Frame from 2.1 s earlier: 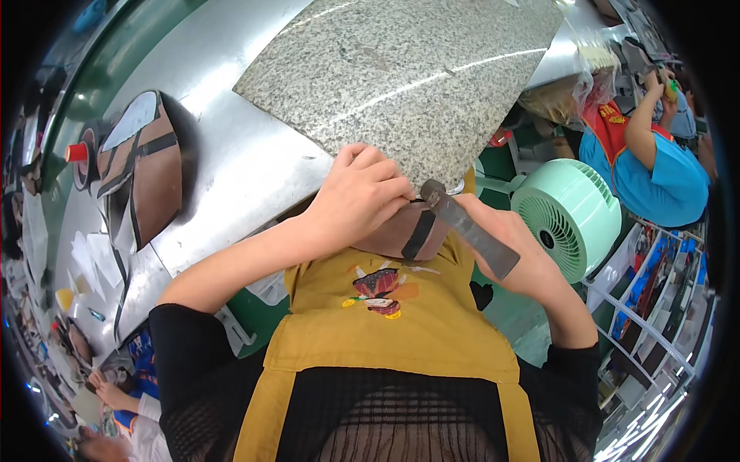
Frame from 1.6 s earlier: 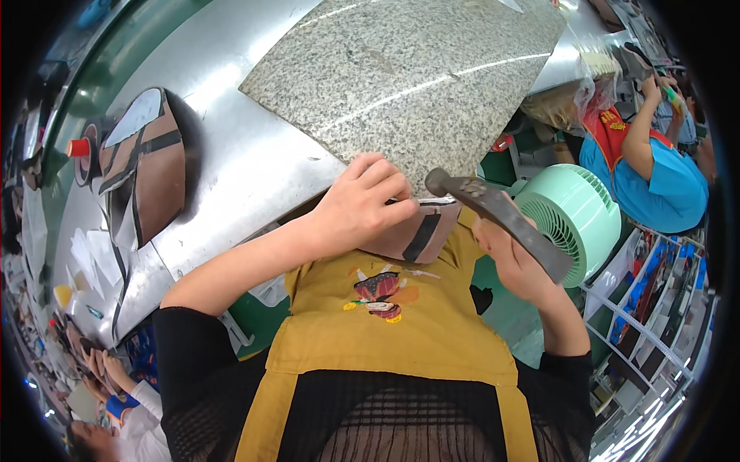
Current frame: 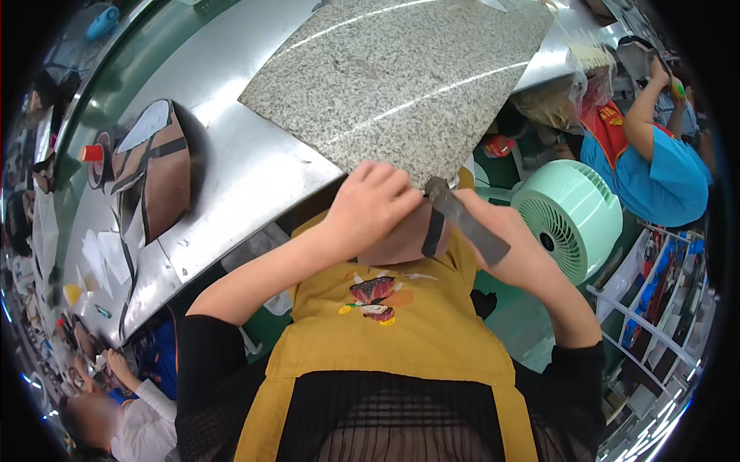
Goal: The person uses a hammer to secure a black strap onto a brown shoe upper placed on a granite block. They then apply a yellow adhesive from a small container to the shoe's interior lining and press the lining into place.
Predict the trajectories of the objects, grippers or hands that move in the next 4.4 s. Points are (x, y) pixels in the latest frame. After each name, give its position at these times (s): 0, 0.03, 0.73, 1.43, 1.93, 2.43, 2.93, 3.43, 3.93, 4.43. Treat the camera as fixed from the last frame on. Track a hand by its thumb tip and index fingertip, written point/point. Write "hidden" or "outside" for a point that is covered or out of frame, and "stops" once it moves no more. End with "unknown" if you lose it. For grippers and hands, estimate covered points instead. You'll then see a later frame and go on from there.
curved-head hammer with wooden handle: (466, 221) (467, 217) (479, 207) (467, 215) (489, 202) (489, 219) (444, 112) (441, 104) stops
brown shoe upper with black straps: (405, 234) (405, 232) (406, 232) (403, 236) (406, 237) (407, 238) (413, 230) (391, 229) (386, 218) (386, 217)
left hand: (400, 202)/(413, 191) (400, 200)/(411, 191) (395, 208)/(407, 198) (393, 205)/(398, 201) (413, 199)/(414, 195) (407, 204)/(408, 201) (410, 203)/(409, 194) (397, 198)/(396, 189) (389, 198)/(392, 180) (442, 312)/(446, 302)
right hand: (458, 231)/(454, 199) (459, 229)/(453, 199) (458, 215)/(444, 192) (457, 227)/(441, 199) (471, 213)/(458, 191) (470, 225)/(463, 202) (442, 130)/(447, 109) (411, 205)/(407, 186) (404, 193)/(405, 178) (404, 195)/(406, 180)

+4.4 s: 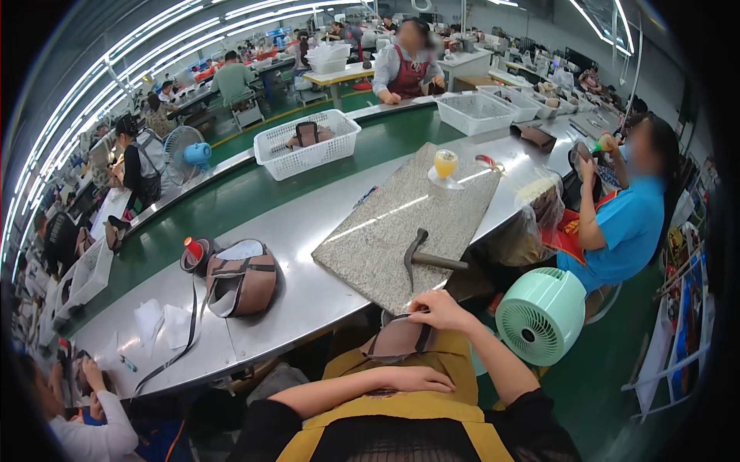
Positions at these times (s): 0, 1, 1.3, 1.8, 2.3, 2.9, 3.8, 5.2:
curved-head hammer with wooden handle: (427, 259) (427, 259) (427, 259) (427, 259) (427, 259) (427, 259) (427, 259) (454, 292)
brown shoe upper with black straps: (399, 338) (401, 340) (397, 341) (396, 338) (397, 354) (401, 348) (409, 331) (411, 332)
left hand: (446, 395)/(451, 395) (491, 402)/(489, 409) (488, 396)/(484, 401) (471, 403)/(472, 399) (393, 333)/(396, 335) (386, 335)/(385, 336) (399, 312)/(398, 309) (412, 316)/(421, 306)
right hand: (410, 321)/(412, 313) (413, 325)/(417, 318) (414, 327)/(418, 321) (413, 324)/(415, 316) (417, 338)/(417, 332) (424, 323)/(425, 320) (431, 311)/(436, 304) (453, 290)/(449, 288)

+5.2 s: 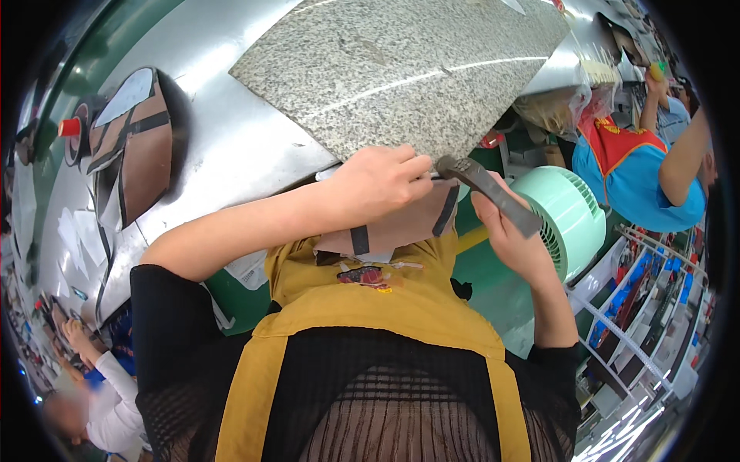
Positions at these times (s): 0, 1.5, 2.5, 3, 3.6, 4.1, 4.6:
curved-head hammer with wooden handle: (488, 192) (485, 209) (482, 208) (448, 224) (457, 211) (443, 216) (440, 217)
brown shoe upper with black straps: (399, 219) (393, 220) (393, 218) (387, 221) (388, 222) (384, 223) (382, 224)
left hand: (404, 191)/(423, 179) (393, 190)/(411, 180) (386, 187)/(403, 180) (377, 186)/(391, 181) (369, 189)/(383, 185) (370, 189)/(378, 185) (364, 193)/(375, 190)
right hand: (487, 187)/(479, 174) (466, 210)/(456, 187) (453, 220)/(445, 184) (446, 225)/(437, 186) (447, 211)/(435, 191) (438, 216)/(428, 192) (437, 219)/(424, 194)

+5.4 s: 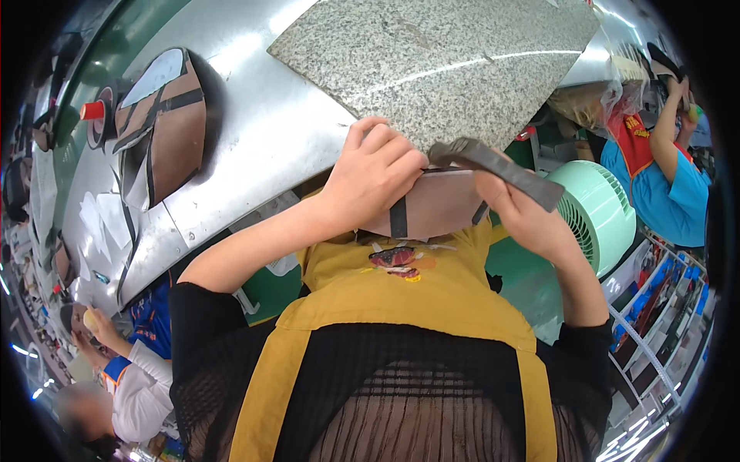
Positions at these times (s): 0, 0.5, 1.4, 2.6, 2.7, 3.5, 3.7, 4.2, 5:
curved-head hammer with wooden handle: (495, 170) (489, 91) (489, 91) (513, 112) (527, 117) (505, 212) (516, 204) (500, 218) (494, 223)
brown shoe upper with black straps: (428, 206) (415, 237) (405, 236) (407, 215) (405, 216) (404, 214) (404, 213) (403, 208) (401, 202)
left hand: (412, 172)/(417, 164) (420, 212)/(424, 201) (437, 202)/(427, 195) (432, 192)/(448, 183) (430, 193)/(448, 184) (430, 196)/(445, 187) (431, 194)/(441, 186) (432, 193)/(442, 184) (426, 195)/(435, 189)
right hand: (477, 185)/(471, 159) (449, 198)/(448, 171) (470, 204)/(472, 190) (502, 112)/(502, 101) (510, 128)/(507, 117) (499, 217)/(493, 187) (505, 211)/(496, 186) (491, 228)/(486, 195) (485, 231)/(486, 194)

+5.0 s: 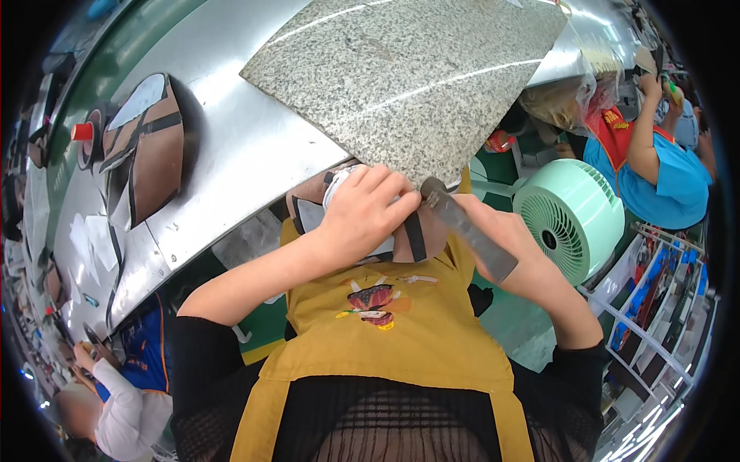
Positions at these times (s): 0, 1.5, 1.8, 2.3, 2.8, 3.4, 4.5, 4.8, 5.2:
curved-head hammer with wooden handle: (468, 229) (471, 229) (470, 221) (470, 227) (463, 144) (480, 85) (464, 96) (460, 99) (481, 56)
brown shoe upper with black straps: (373, 218) (371, 219) (372, 215) (371, 216) (393, 225) (344, 138) (357, 117) (309, 66) (344, 85)
left hand: (399, 209)/(407, 202) (396, 211)/(401, 203) (401, 212)/(396, 204) (399, 210)/(393, 200) (377, 238)/(391, 218) (218, 161)/(242, 128) (260, 114)/(275, 101) (280, 18)/(282, 5) (365, 48)/(353, 37)
right hand: (460, 238)/(457, 199) (456, 245)/(448, 200) (459, 239)/(446, 198) (451, 234)/(441, 206) (456, 156)/(457, 131) (499, 114)/(442, 99) (440, 71)/(417, 47) (460, 108)/(460, 74) (487, 72)/(472, 44)

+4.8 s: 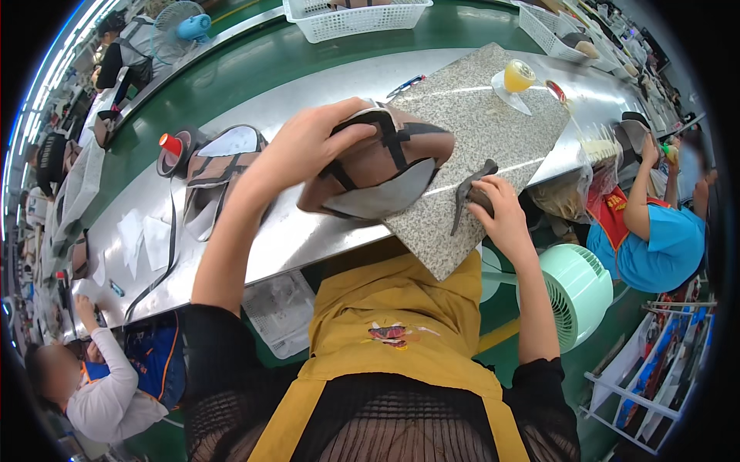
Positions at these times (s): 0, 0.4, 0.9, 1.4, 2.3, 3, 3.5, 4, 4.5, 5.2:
curved-head hammer with wooden handle: (475, 196) (492, 164) stops
brown shoe upper with black straps: (376, 162) (393, 178) (394, 180) (394, 184) (395, 193) (397, 190) (402, 206) (402, 206) (402, 206) (395, 193)
bottle of yellow adhesive: (518, 76) (518, 76) (518, 76) (518, 76) hidden (523, 158) (532, 146) (570, 208) (560, 217) (528, 245)
white paper scrap: (510, 96) (510, 96) (510, 96) (510, 96) (510, 96) (483, 152) (496, 127) (504, 83) (498, 94) (523, 100)
left hand: (372, 131)/(370, 119) (413, 153)/(405, 143) (426, 207)/(430, 192) (427, 219)/(437, 216) (414, 249)/(431, 234) (414, 254)/(425, 243) (492, 123)/(487, 128) (495, 83)/(491, 82) (479, 81)/(476, 80) (443, 210)/(446, 193)
right hand: (475, 203)/(477, 178) (497, 176)/(487, 153) (450, 196)/(449, 182) (493, 178)/(489, 168) (524, 71)/(539, 65) (533, 147)/(526, 134) (523, 160)/(553, 125) (563, 225)/(587, 199) (552, 233)/(573, 206) (527, 255)/(544, 224)

